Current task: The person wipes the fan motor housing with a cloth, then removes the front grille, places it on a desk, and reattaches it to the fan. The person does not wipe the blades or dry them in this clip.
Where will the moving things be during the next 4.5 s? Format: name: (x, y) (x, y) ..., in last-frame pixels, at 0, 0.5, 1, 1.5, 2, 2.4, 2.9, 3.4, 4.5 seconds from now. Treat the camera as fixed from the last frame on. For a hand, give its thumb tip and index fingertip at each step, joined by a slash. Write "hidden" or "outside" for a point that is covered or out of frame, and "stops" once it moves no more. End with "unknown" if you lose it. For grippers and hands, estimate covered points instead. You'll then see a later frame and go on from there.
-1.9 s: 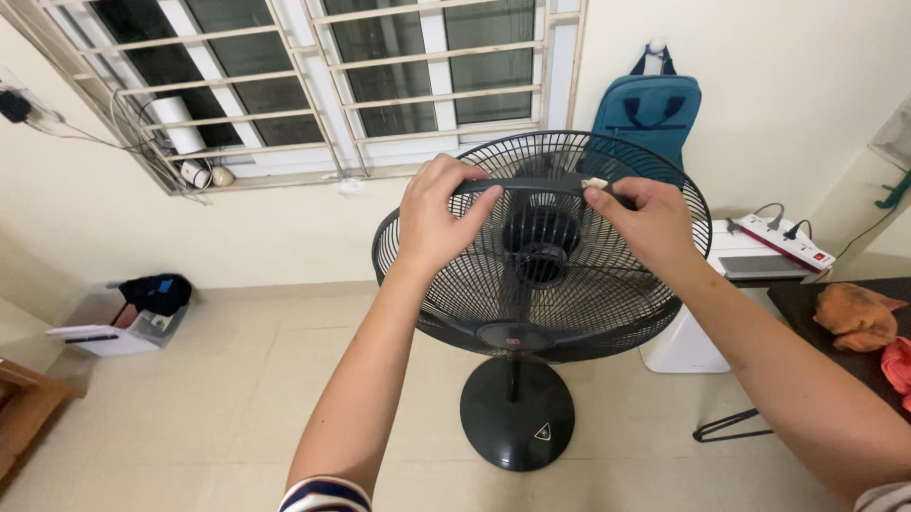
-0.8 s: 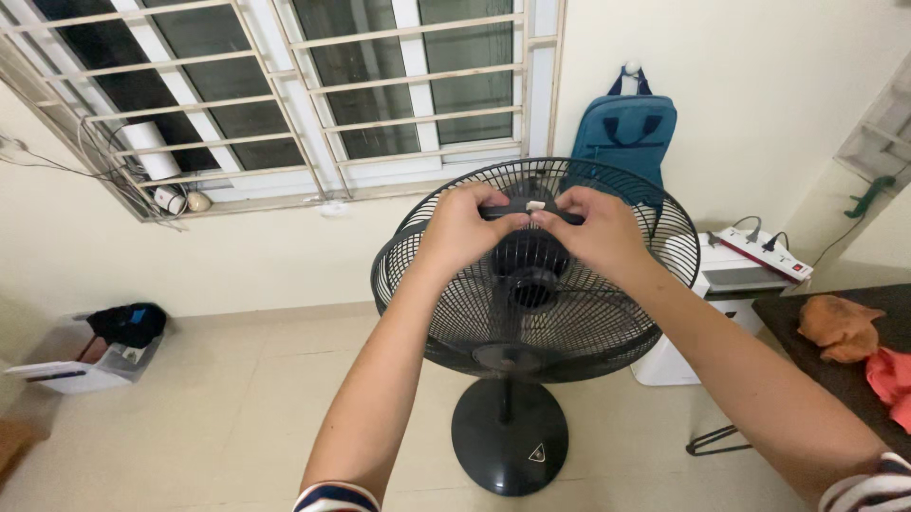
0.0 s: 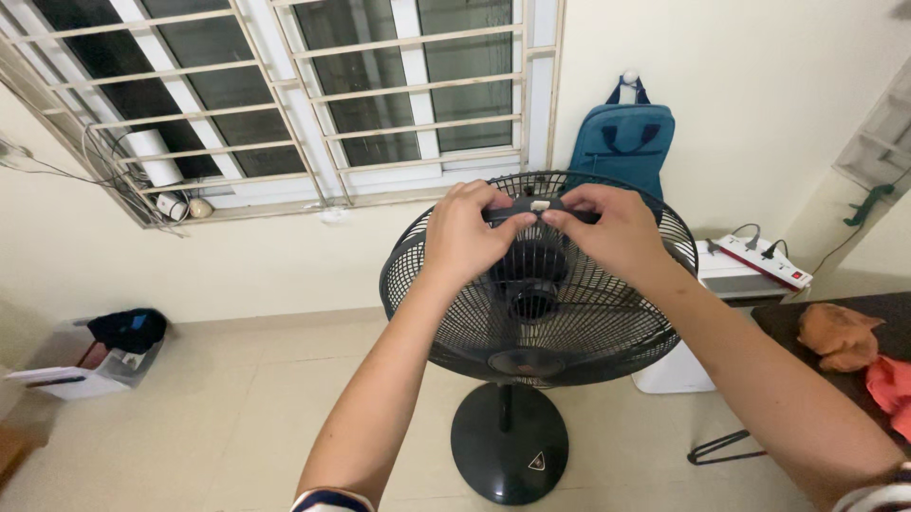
black front fan grille: (530, 306) (539, 306) (543, 295) (546, 294) (545, 298) (546, 297) (545, 305) stops
left hand: (532, 221)/(505, 213) (542, 208)/(513, 199) (544, 191)/(517, 188) (545, 187)/(516, 182) (548, 188)/(519, 181) (550, 188)/(522, 182) (538, 197)/(513, 188) (536, 196)/(515, 189) (528, 198)/(504, 194)
right hand: (550, 219)/(564, 209) (560, 204)/(572, 198) (559, 191)/(579, 185) (600, 192)/(601, 174) (603, 193)/(606, 185) (605, 193)/(605, 184) (593, 199)/(592, 189) (596, 200)/(597, 190) (588, 204)/(584, 193)

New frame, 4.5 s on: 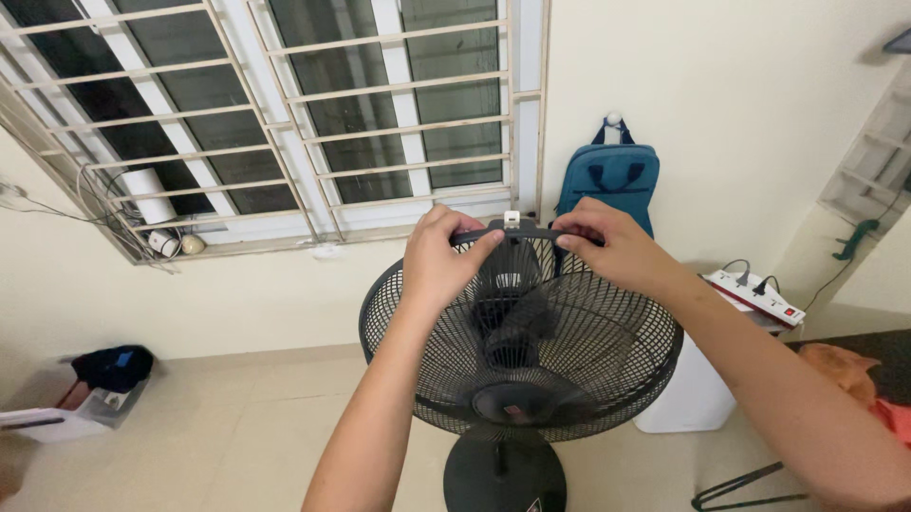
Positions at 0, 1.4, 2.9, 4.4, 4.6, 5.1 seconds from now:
left hand: (498, 238)/(475, 234) (502, 227)/(475, 231) (497, 226)/(471, 232) (397, 274)/(398, 272) (384, 281)/(393, 277) (352, 337)/(385, 325)
right hand: (560, 242)/(556, 231) (638, 325)/(663, 291) (672, 294)/(651, 283) (550, 313)/(551, 225) stops

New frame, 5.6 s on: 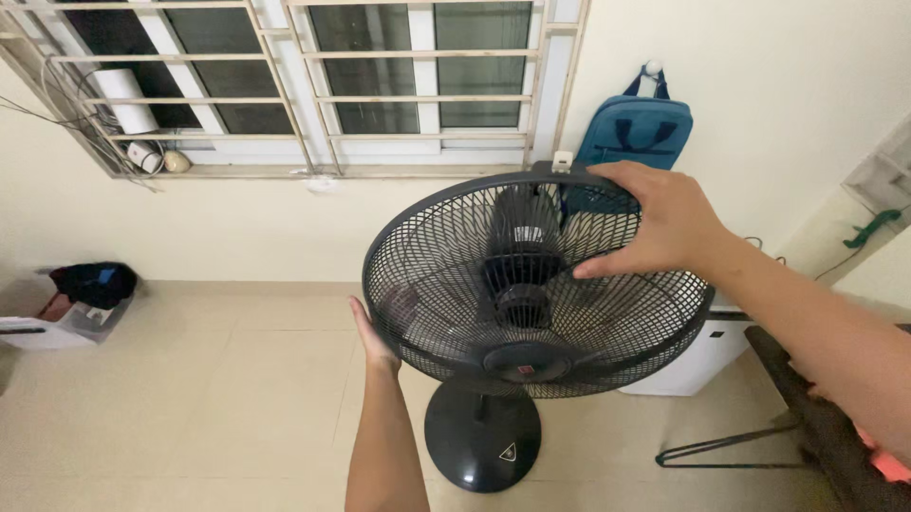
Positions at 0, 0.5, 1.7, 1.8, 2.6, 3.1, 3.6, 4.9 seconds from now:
black front fan grille: (534, 299) (534, 310) (500, 301) (510, 291) (506, 292) (504, 293) (494, 293) (503, 291)
left hand: (346, 301)/(390, 288) (421, 344)/(434, 326) (479, 362)/(497, 340) (475, 368)/(491, 346) (495, 373)/(508, 347) (498, 375)/(508, 351) (502, 371)/(521, 345) (482, 382)/(500, 355)
right hand: (582, 272)/(592, 173) (592, 284)/(600, 182) (572, 275)/(581, 173) (578, 272)/(589, 167) (633, 271)/(652, 202) (656, 268)/(662, 205) (702, 260)/(657, 268) (677, 259)/(664, 201)

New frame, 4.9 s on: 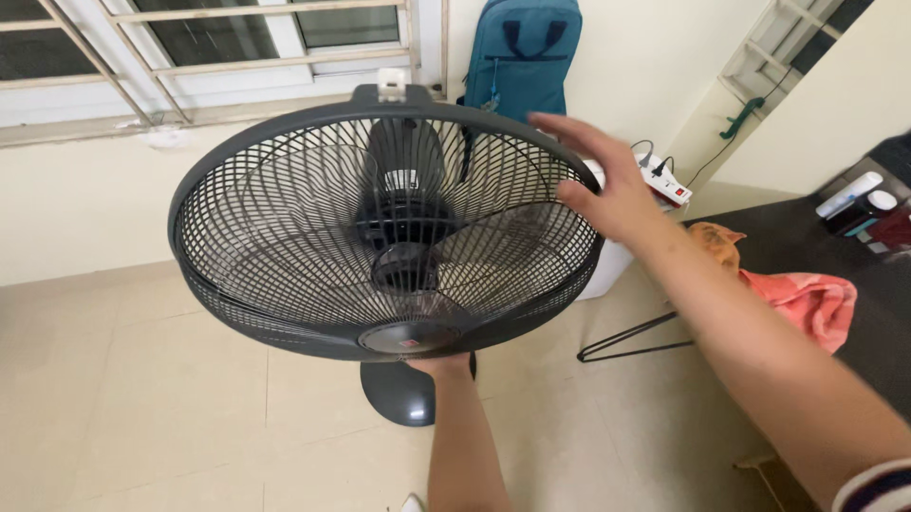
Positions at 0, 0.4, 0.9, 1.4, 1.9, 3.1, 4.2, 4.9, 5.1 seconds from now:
black front fan grille: (391, 247) (394, 245) (398, 249) (399, 250) (411, 276) (411, 271) (419, 274) (405, 294) (408, 295)
left hand: (394, 342)/(411, 309) (365, 338)/(386, 310) (369, 326)/(393, 299) (364, 326)/(384, 310) (350, 337)/(386, 305) (307, 323)/(341, 292) (230, 212)/(244, 195) (410, 149)/(401, 87) (421, 135)/(421, 85)
right hand: (561, 195)/(547, 123) (455, 214)/(442, 97) (470, 220)/(462, 102) (437, 209)/(439, 96) (442, 233)/(436, 88) (453, 218)/(461, 120) (463, 222)/(469, 113) (442, 220)/(444, 126) (443, 223)/(445, 126)

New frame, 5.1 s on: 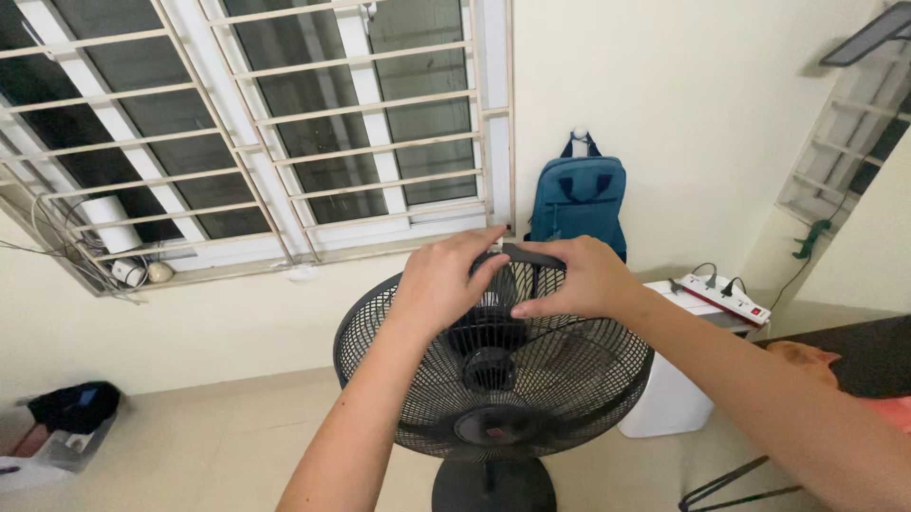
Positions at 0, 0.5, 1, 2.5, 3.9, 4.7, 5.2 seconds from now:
left hand: (504, 259)/(503, 230) (499, 258)/(498, 241) (495, 227)/(481, 257) (380, 287)/(380, 285) (325, 389)/(356, 370) (376, 413)/(408, 394) (435, 439)/(465, 412)
right hand: (519, 319)/(518, 253) (519, 322)/(515, 255) (519, 327)/(514, 257) (621, 305)/(613, 311) (671, 348)/(626, 340) (680, 355)/(622, 341) (640, 318)/(633, 293)

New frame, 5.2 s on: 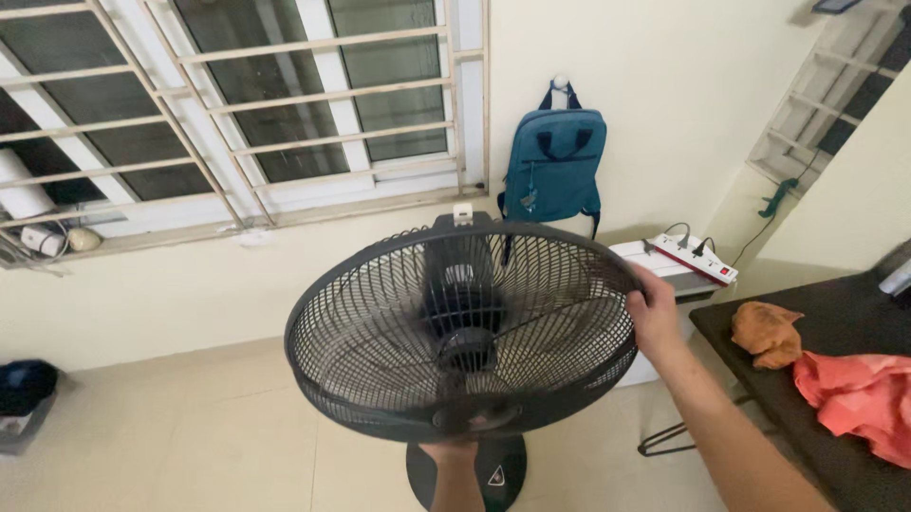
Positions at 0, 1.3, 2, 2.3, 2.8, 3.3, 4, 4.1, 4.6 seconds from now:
black front fan grille: (467, 347) (459, 336) (456, 335) (453, 331) (460, 330) (472, 359) stops
left hand: (410, 412)/(440, 383) (426, 395)/(444, 368) (384, 403)/(405, 375) (278, 377)/(306, 344) (275, 342)/(305, 327) (421, 273)/(389, 244) (502, 267)/(443, 242) (516, 258)/(457, 241) (500, 238)/(442, 241)
right hand: (625, 288)/(616, 260) (495, 309)/(501, 220) (511, 295)/(522, 209) (590, 280)/(588, 251) (620, 269)/(611, 288) (569, 302)/(574, 246) (528, 318)/(539, 224) (512, 313)/(524, 222) (501, 304)/(518, 221)

